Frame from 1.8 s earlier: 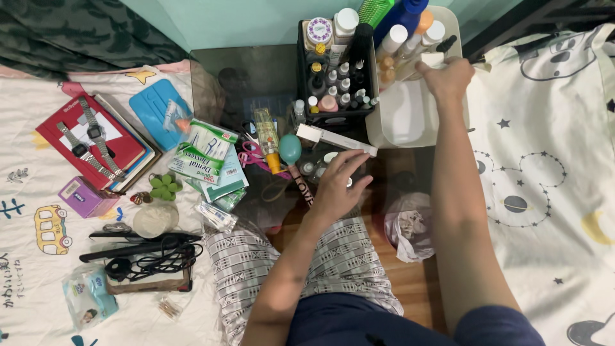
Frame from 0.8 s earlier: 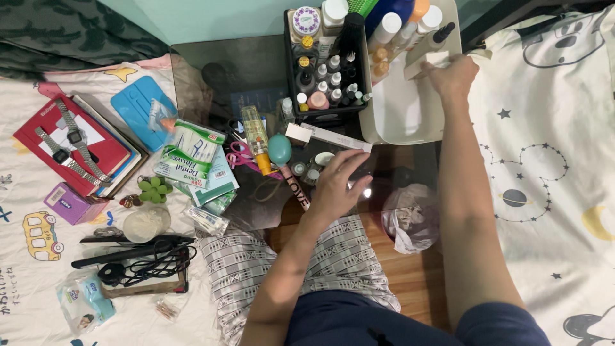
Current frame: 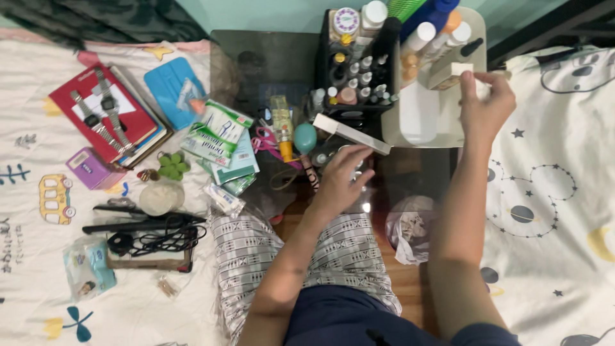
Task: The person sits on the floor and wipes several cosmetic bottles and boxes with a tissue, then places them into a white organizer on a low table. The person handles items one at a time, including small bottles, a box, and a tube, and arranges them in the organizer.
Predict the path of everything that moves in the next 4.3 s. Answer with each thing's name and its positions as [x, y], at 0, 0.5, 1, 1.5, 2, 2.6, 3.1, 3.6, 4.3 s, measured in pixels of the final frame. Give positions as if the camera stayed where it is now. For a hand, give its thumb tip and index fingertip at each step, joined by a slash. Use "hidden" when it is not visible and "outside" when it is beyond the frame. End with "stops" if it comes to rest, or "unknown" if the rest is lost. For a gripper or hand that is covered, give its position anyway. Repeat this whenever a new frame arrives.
white tissue: hidden [377, 155] [344, 158] hidden hidden [334, 191] [260, 176] [251, 162] [264, 177]
cream perfume box with floral label: [326, 125] [326, 125] [326, 125] [326, 125] [337, 119] [306, 179] [251, 186] [238, 177] [257, 183]
left hand: [371, 173]/[370, 149] [299, 152]/[298, 163] [297, 163]/[290, 161] [313, 174]/[305, 167] [314, 175]/[307, 167] [318, 185]/[297, 157] [282, 189]/[252, 155] [265, 190]/[246, 157] [275, 200]/[260, 164]
right hand: [467, 78]/[474, 82] [359, 144]/[362, 143] [335, 165]/[344, 145] [342, 127]/[351, 111] [343, 129]/[349, 114] [310, 190]/[326, 174] [265, 171]/[270, 166] [237, 155]/[238, 154] [253, 176]/[253, 173]

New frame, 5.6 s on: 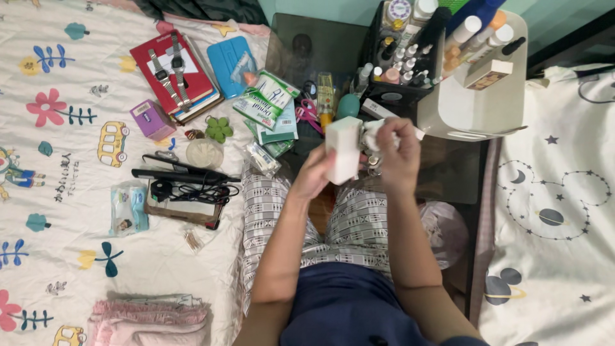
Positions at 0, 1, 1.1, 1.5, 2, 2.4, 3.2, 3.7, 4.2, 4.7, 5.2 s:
white tissue: [375, 135] [354, 149] [352, 148] [348, 174] [350, 147] [311, 152] [289, 137] [289, 136] [301, 141] [317, 142] [338, 145]
cream perfume box with floral label: [343, 149] [345, 146] [346, 147] [344, 145] [342, 144] [298, 129] [278, 118] [278, 118] [291, 119] [299, 125] [332, 164]
silver digital wristwatch: [161, 74] [161, 74] [161, 74] [161, 74] [161, 74] [161, 74] [178, 90] [175, 86] [165, 80] stops
left hand: [336, 150]/[353, 134] [320, 138]/[351, 133] [321, 138]/[351, 133] [317, 138]/[350, 133] [318, 137]/[347, 130] [274, 132]/[292, 114] [191, 94]/[177, 96] [185, 91]/[171, 95] [199, 104]/[195, 101] [284, 117]/[299, 97] [321, 144]/[335, 122]
right hand: [383, 124]/[385, 129] [352, 145]/[354, 141] [355, 141]/[356, 137] [347, 164]/[348, 161] [348, 147]/[353, 144] [293, 154]/[313, 132] [274, 141]/[288, 126] [274, 141]/[289, 124] [284, 143]/[300, 129] [302, 146]/[314, 115] [352, 114]/[371, 81]

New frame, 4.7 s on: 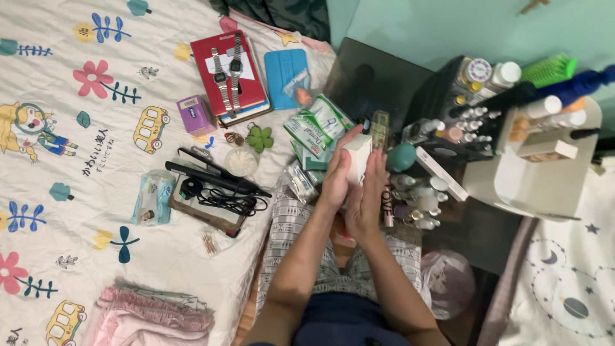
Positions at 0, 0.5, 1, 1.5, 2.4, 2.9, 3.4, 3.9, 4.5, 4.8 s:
white tissue: [367, 178] [394, 191] [431, 208] [412, 232] [416, 227] [398, 246] [406, 254] [391, 241] [425, 224] [444, 211]
cream perfume box with floral label: [357, 160] [383, 209] [384, 203] [387, 207] [388, 205] [395, 206] [384, 199] [385, 198] [400, 219] [409, 226]
left hand: [344, 148]/[359, 129] [379, 188]/[393, 164] [366, 175]/[399, 174] [377, 183]/[389, 178] [380, 183]/[384, 157] [378, 187]/[417, 174] [359, 181]/[396, 170] [351, 181]/[396, 175] [383, 185]/[422, 193] [396, 194]/[432, 194]
right hand: [358, 185]/[375, 154] [423, 169]/[448, 137] [443, 226]/[426, 202] [416, 231]/[420, 225] [407, 228]/[417, 222] [397, 245]/[402, 244] [391, 245]/[396, 241] [389, 241]/[400, 241] [422, 226]/[429, 220] [444, 213]/[450, 208]

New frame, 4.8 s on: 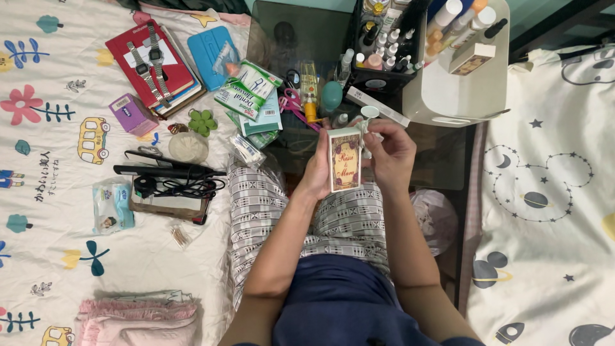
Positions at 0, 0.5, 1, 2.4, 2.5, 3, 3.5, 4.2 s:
white tissue: [366, 133] [389, 144] [479, 121] hidden hidden [369, 122] [356, 126] [387, 122]
cream perfume box with floral label: [345, 160] [352, 172] [436, 120] [473, 68] stops
clear glass perfume bottle with round dark label: [353, 125] [353, 125] [353, 125] [353, 125] [353, 125] [353, 125] [342, 133] [343, 137]
left hand: [319, 130]/[359, 124] [350, 146]/[366, 141] [398, 131]/[390, 107] [345, 108]/[345, 101] [334, 107]/[336, 111] [319, 110]/[320, 131] [339, 142]/[330, 128] [352, 149]/[352, 125]
right hand: [367, 135]/[371, 128] [374, 156]/[368, 132] [457, 129]/[465, 109] [485, 81]/[484, 77] [461, 95]/[460, 88] [356, 132]/[363, 112] [348, 131]/[352, 120] [394, 125]/[393, 106]

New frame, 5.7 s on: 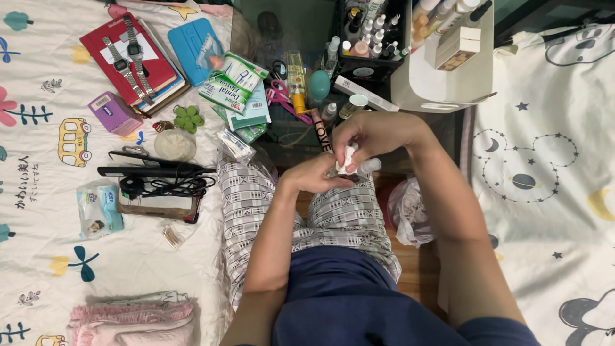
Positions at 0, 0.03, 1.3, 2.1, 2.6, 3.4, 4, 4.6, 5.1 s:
white tissue: [347, 160] [348, 160] [363, 124] [376, 130] [359, 148] [382, 139] [391, 149] [446, 133] [487, 64]
clear glass perfume bottle with round dark label: [356, 169] [356, 169] [342, 133] [348, 137] [332, 121] [354, 144] [370, 148] [416, 134] [464, 70]
left hand: [350, 188]/[348, 168] [350, 188]/[349, 169] [323, 121]/[347, 116] [334, 124]/[352, 112] [330, 119]/[336, 104] [374, 170]/[359, 124] [383, 168]/[355, 102] [404, 161]/[410, 108] [361, 123]/[354, 94]
right hand: [351, 172]/[341, 163] [351, 171]/[342, 162] [359, 129]/[361, 124] [373, 135]/[375, 124] [358, 151]/[357, 139] [394, 136]/[387, 132] [397, 141]/[389, 137] [430, 133]/[432, 131] [474, 64]/[482, 61]

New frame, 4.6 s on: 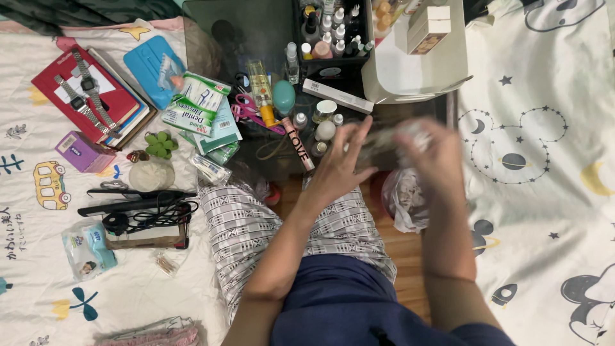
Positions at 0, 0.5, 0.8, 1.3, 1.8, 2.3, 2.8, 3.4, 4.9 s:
white tissue: [415, 137] [458, 45] [449, 43] [453, 39] [332, 105] [329, 94] [330, 116] [318, 159] [339, 154]
clear glass perfume bottle with round dark label: [382, 142] [434, 55] [429, 52] stops
small bottle with white oval cap: [325, 110] [325, 110] [325, 110] [325, 110] [318, 113] [313, 106] [314, 132] [313, 161] hidden
left hand: [375, 172]/[370, 119] [324, 137]/[311, 109] [315, 132]/[305, 109] [294, 127]/[283, 107] [286, 132]/[275, 114] [289, 135]/[277, 117] [323, 144]/[313, 121] [317, 149]/[309, 134] [324, 150]/[319, 137]
right hand: [398, 139]/[401, 137] [445, 47]/[453, 41] [434, 45]/[443, 44] [448, 43]/[463, 28] [327, 120]/[324, 100] [318, 109]/[322, 91] [317, 137]/[307, 106] [307, 168]/[314, 160] [343, 142]/[347, 143]

